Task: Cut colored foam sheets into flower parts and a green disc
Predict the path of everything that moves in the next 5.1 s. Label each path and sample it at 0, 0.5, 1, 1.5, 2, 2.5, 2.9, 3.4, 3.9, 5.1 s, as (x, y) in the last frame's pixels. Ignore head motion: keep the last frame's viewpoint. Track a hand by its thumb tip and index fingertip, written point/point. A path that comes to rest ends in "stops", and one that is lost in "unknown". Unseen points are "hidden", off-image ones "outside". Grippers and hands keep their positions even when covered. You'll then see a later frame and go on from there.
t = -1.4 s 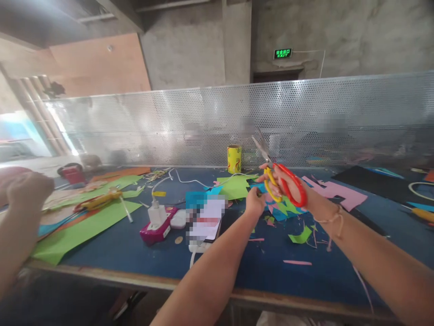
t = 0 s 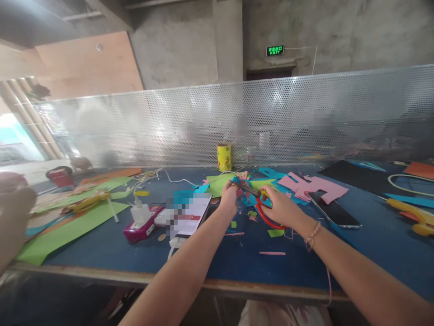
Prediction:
red and yellow scissors: (258, 198) (258, 198) (260, 197) (261, 196) (262, 195) (265, 196) (270, 193) (274, 191) (278, 191) (274, 189)
pink, blue and green foam flower: (244, 187) (243, 187) (243, 187) (243, 187) (244, 188) (245, 189) (246, 192) (250, 194) (253, 198) (252, 198)
left hand: (241, 187)/(239, 182) (241, 187)/(240, 183) (240, 184)/(238, 185) (242, 182)/(238, 184) (243, 182)/(238, 183) (243, 186)/(239, 185) (246, 189)/(241, 183) (250, 191)/(242, 184) (254, 195)/(249, 190) (250, 195)/(251, 187)
right hand: (259, 205)/(258, 193) (259, 205)/(258, 194) (259, 204)/(259, 193) (260, 200)/(260, 194) (261, 200)/(262, 193) (261, 195)/(262, 190) (264, 192)/(265, 188) (270, 189)/(271, 189) (270, 192)/(273, 185) (265, 193)/(270, 184)

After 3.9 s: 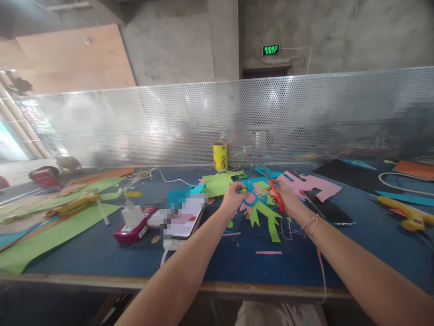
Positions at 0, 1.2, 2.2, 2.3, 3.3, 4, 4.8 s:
red and yellow scissors: (274, 190) (271, 188) (271, 190) (271, 190) (272, 192) (270, 192) (264, 193)
right hand: (267, 192)/(269, 184) (262, 192)/(267, 184) (262, 194)/(265, 184) (261, 194)/(264, 185) (260, 193)/(266, 184) (260, 193)/(264, 183) (257, 199)/(260, 187)

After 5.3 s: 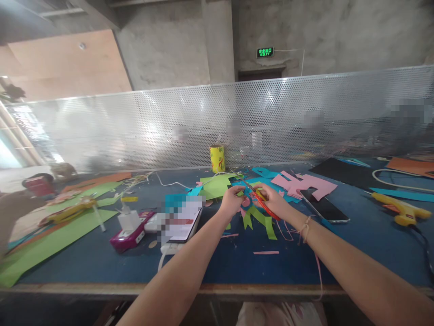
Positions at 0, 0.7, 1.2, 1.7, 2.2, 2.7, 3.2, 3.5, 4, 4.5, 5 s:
red and yellow scissors: (258, 197) (261, 190) (261, 191) (259, 195) (259, 194) (261, 190) (258, 194) (260, 196) (263, 188) (262, 190) (260, 194)
right hand: (253, 203)/(253, 191) (256, 197)/(257, 185) (256, 198)/(257, 186) (255, 200)/(256, 189) (256, 199)/(256, 188) (259, 196)/(258, 186) (255, 200)/(253, 190) (257, 200)/(254, 189) (261, 194)/(260, 182) (260, 196)/(258, 183) (260, 199)/(255, 185)

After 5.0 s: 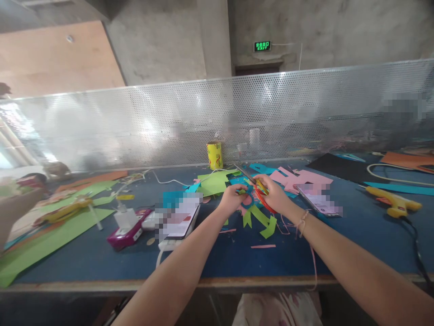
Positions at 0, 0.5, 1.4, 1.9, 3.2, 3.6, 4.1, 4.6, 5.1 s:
red and yellow scissors: (257, 189) (254, 192) (258, 187) (267, 183) stops
pink, blue and green foam flower: (247, 199) (246, 199) (249, 198) (254, 192) (254, 184) (253, 184) stops
left hand: (246, 196)/(248, 192) (245, 197)/(247, 193) (254, 197)/(243, 180) (252, 196)/(244, 184) (245, 187)/(241, 183) (248, 187)/(243, 187) (253, 193)/(246, 193) (252, 190)/(247, 194) (250, 190)/(245, 195)
right hand: (257, 194)/(252, 181) (255, 198)/(249, 185) (257, 193)/(255, 179) (262, 185)/(264, 173) (263, 187)/(267, 175) (264, 187)/(266, 175) (263, 185)/(267, 174) (264, 188)/(265, 175) (260, 185)/(265, 174)

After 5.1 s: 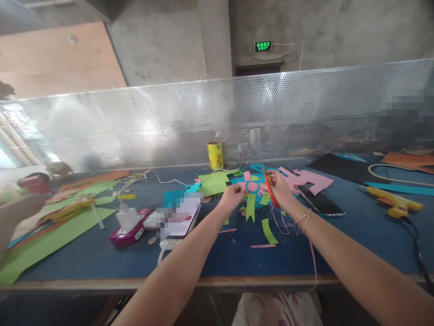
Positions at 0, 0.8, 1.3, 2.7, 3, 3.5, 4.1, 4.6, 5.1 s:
red and yellow scissors: (269, 184) (267, 186) (270, 183) (269, 184) (272, 177) (265, 184) (265, 183) (260, 187) (269, 182)
left hand: (251, 190)/(246, 195) (249, 187)/(246, 191) (248, 184)/(245, 189) (245, 185)/(242, 190) stops
right hand: (260, 185)/(265, 174) (258, 187)/(263, 177) (259, 181)/(267, 174) (260, 183)/(265, 174) (264, 181)/(268, 170) (261, 187)/(261, 175) (260, 186)/(260, 176) (256, 191)/(255, 180) (259, 184)/(264, 173)

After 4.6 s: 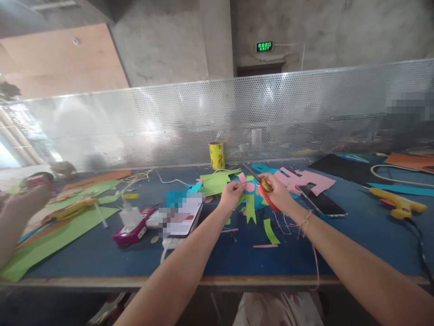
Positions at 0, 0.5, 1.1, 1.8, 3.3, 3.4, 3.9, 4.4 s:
red and yellow scissors: (262, 187) (270, 182) (271, 184) (270, 185) (274, 182) (272, 181) (271, 183) (277, 186)
left hand: (247, 184)/(245, 190) (244, 184)/(242, 190) (239, 181)/(238, 187) (245, 188)/(244, 185) (244, 189)/(244, 187) stops
right hand: (257, 191)/(257, 180) (261, 184)/(266, 174) (262, 182)/(267, 175) (259, 184)/(265, 176) (263, 181)/(268, 173) (262, 183)/(267, 174) (261, 184)/(266, 175) (267, 186)/(270, 180)

